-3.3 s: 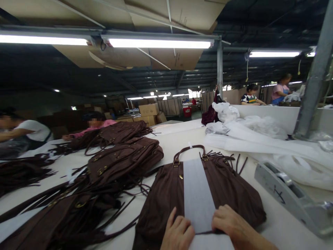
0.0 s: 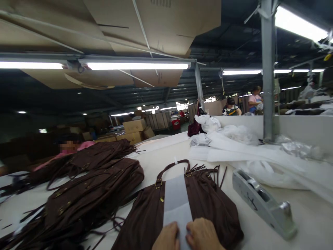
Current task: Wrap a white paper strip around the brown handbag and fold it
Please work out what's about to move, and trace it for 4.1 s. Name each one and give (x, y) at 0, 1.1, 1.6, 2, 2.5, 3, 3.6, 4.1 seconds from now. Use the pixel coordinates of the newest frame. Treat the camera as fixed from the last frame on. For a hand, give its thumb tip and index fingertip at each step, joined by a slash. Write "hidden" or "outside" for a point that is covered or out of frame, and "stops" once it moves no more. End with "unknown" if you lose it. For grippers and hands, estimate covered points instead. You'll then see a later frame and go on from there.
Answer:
piece of clear tape: hidden (263, 180) (288, 211) (234, 211) (185, 211) (185, 213) (186, 211) (187, 209)
right hand: (190, 237)/(189, 235) (272, 187)/(274, 190) (297, 217)/(303, 225) unknown

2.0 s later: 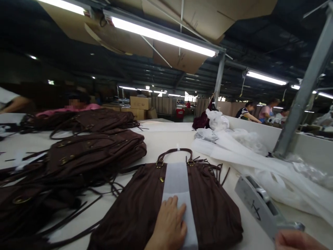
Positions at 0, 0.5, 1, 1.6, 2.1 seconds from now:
piece of clear tape: (237, 211) (184, 196) (184, 198) (184, 196) (185, 194)
left hand: (181, 224)/(185, 207) (180, 228)/(185, 215) (179, 227)/(186, 213) (183, 223)/(188, 205) (183, 224)/(188, 207)

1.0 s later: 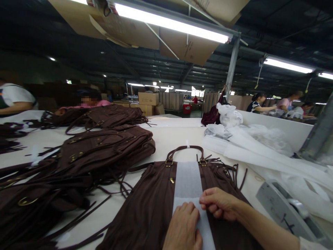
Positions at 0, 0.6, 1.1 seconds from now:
left hand: (195, 235)/(201, 219) (199, 231)/(203, 210) (198, 232)/(203, 212)
right hand: (201, 202)/(204, 201) (198, 193)/(198, 195) (199, 190)/(199, 193)

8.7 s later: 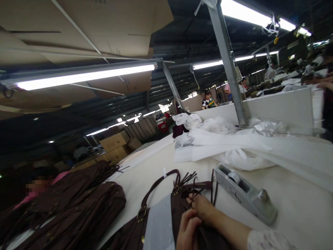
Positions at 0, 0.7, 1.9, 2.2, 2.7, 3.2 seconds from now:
brown handbag: (164, 231) (169, 242) (167, 246) (167, 246) outside outside
left hand: (197, 228)/(203, 227) (198, 226)/(205, 224) (191, 226)/(196, 222) (190, 226)/(195, 222) (190, 225)/(194, 222) (192, 226)/(196, 224)
right hand: (193, 212)/(186, 204) (222, 248)/(221, 241) outside outside outside outside

